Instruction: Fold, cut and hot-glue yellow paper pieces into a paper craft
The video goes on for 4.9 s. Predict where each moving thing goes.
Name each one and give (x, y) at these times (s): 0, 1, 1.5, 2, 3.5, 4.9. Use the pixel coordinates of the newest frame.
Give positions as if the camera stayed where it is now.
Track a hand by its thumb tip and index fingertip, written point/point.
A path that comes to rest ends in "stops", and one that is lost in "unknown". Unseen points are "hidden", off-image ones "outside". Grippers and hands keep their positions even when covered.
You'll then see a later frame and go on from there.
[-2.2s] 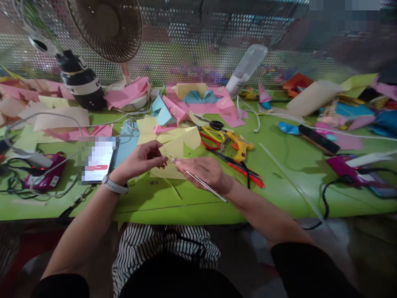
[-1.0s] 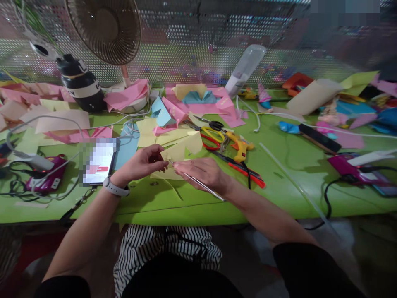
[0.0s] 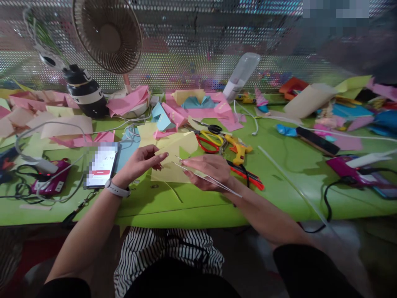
folded yellow paper piece: (177, 146) (170, 142) (166, 140) (168, 139) (169, 141) (171, 147)
metal tweezers: (211, 180) (226, 167) (203, 154) (199, 164) (190, 165) (190, 165)
yellow hot glue gun: (238, 148) (238, 148) (238, 148) (238, 148) hidden (188, 170)
left hand: (168, 157)/(161, 160) (160, 151)/(152, 154) (160, 155)/(151, 151) (159, 157)/(152, 150) (160, 161)/(154, 150) (160, 162)/(155, 153)
right hand: (185, 171)/(180, 165) (194, 155)/(189, 149) (191, 147)/(185, 140) (195, 154)/(186, 149) unknown

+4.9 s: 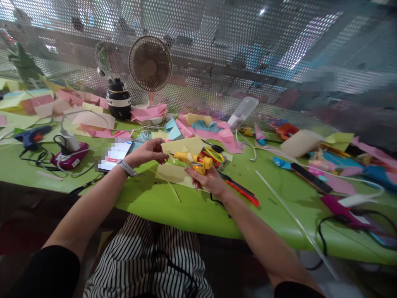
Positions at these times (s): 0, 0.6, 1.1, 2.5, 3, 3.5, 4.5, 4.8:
folded yellow paper piece: (181, 147) (181, 147) (181, 147) (177, 142) stops
metal tweezers: (193, 172) (193, 172) (193, 172) (193, 172) (193, 172) (193, 172) (201, 169) (211, 157)
yellow hot glue gun: (194, 161) (194, 161) (194, 162) (244, 143) (247, 164) (247, 166) (248, 171) (248, 171)
left hand: (169, 158)/(166, 150) (169, 159)/(166, 151) (169, 159)/(166, 151) (167, 153)/(164, 144) stops
right hand: (183, 172)/(191, 178) (182, 173)/(187, 174) (182, 173)/(184, 174) (232, 151)/(235, 147) (248, 169)/(247, 162) (223, 160)/(229, 166) (198, 168)/(196, 169) (210, 158)/(207, 157)

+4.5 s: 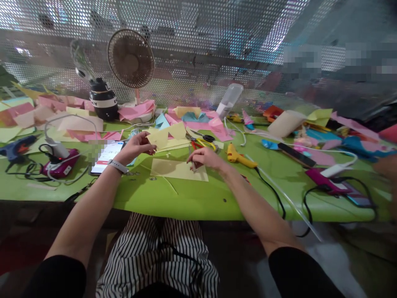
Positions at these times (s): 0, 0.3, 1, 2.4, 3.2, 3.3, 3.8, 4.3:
metal tweezers: (193, 161) (201, 149) (204, 141) (185, 149) (193, 149) (193, 151) (193, 153) (196, 148)
left hand: (157, 149)/(155, 141) (157, 148)/(153, 141) (156, 146)/(151, 138) (158, 148)/(156, 140) (163, 152)/(159, 146) (165, 153)/(161, 147) stops
right hand: (191, 161)/(188, 162) (201, 150)/(197, 149) (201, 140)/(203, 143) (181, 149)/(180, 151) (185, 149)/(184, 150) (185, 151)/(183, 152) (182, 155)/(178, 154) (188, 147)/(185, 149)

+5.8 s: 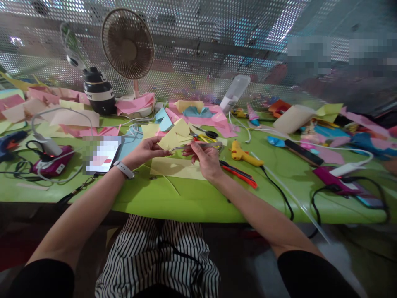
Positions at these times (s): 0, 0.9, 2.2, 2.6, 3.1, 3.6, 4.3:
metal tweezers: (198, 145) (202, 143) (202, 142) (202, 142) (202, 142) (202, 143) (205, 150)
right hand: (191, 142)/(187, 147) (195, 139)/(194, 140) (198, 139)/(195, 140) (197, 139)/(195, 140) (198, 138)/(196, 140) (197, 140)/(195, 142) (197, 144)/(197, 153)

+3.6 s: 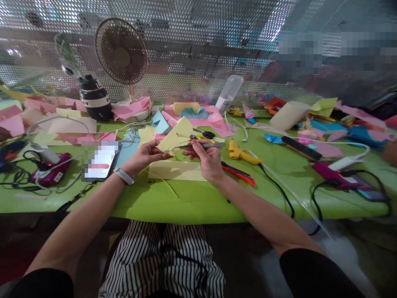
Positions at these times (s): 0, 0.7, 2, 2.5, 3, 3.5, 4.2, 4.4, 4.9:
folded yellow paper piece: (176, 136) (174, 136) (178, 142) (185, 138) (182, 139) (179, 140) (165, 141) (159, 148) (158, 143)
metal tweezers: (198, 145) (201, 152) (194, 152) (200, 148) (195, 149) (214, 139) (208, 150) (207, 146) (202, 144)
left hand: (168, 157)/(168, 148) (164, 155)/(165, 144) (171, 167)/(173, 156) (152, 131)/(152, 146) (174, 154)/(166, 160) (170, 156)/(159, 161) (160, 146)/(157, 149) (157, 147)/(152, 147) (156, 146)/(153, 140)
right hand: (192, 142)/(191, 144) (193, 146)/(194, 155) (179, 154)/(183, 161) (184, 149)/(187, 155) (179, 153)/(183, 159) (200, 136)/(202, 146) (200, 135)/(192, 147) (210, 129)/(195, 145) (184, 147)/(186, 145)

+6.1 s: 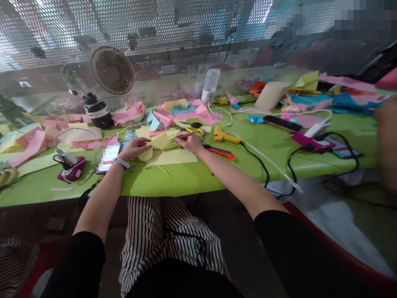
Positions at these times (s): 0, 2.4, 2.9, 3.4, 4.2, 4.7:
folded yellow paper piece: (156, 144) (149, 142) (150, 145) (149, 149) stops
metal tweezers: (183, 136) (178, 151) (178, 151) hidden hidden hidden
yellow hot glue gun: (225, 137) (222, 135) (228, 118) (166, 141) (166, 144) (165, 144)
left hand: (153, 146)/(152, 142) (146, 141)/(146, 140) (148, 144)/(149, 142) stops
right hand: (174, 138)/(175, 139) (226, 141)/(223, 139) (225, 123)/(224, 122) (163, 149)/(171, 148) (163, 152)/(168, 153) (161, 151)/(168, 152)

